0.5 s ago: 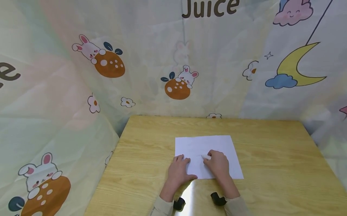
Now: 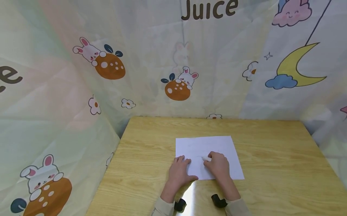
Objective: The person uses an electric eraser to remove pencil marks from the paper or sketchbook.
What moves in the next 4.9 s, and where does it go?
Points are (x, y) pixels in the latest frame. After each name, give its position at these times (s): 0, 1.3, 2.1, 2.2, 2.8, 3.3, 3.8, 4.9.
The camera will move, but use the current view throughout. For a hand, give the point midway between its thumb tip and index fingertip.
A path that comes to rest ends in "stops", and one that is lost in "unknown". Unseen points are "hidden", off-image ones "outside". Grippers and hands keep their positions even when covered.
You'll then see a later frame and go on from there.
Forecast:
white electric eraser: (208, 159) (204, 158) (203, 159) (203, 158) (202, 158) (200, 159) (200, 158) (207, 152)
right hand: (209, 161) (206, 161) (205, 161) (205, 161) (204, 161) (202, 161) (202, 162) (208, 153)

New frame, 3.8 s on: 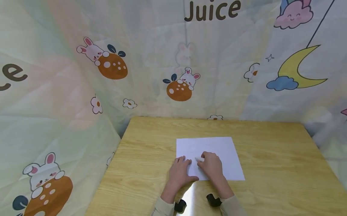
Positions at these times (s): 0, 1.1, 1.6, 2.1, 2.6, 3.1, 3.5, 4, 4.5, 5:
white electric eraser: (201, 159) (208, 152) (209, 152) (221, 153) (238, 150) (254, 149) (265, 148) (277, 148) (284, 150) (287, 153)
left hand: (196, 171) (196, 171) (196, 173) (196, 172) (196, 172) (198, 173) (191, 178) (192, 187) (194, 189) (192, 186)
right hand: (203, 162) (209, 153) (210, 155) (222, 154) (240, 152) (255, 150) (266, 149) (278, 150) (286, 152) (288, 154)

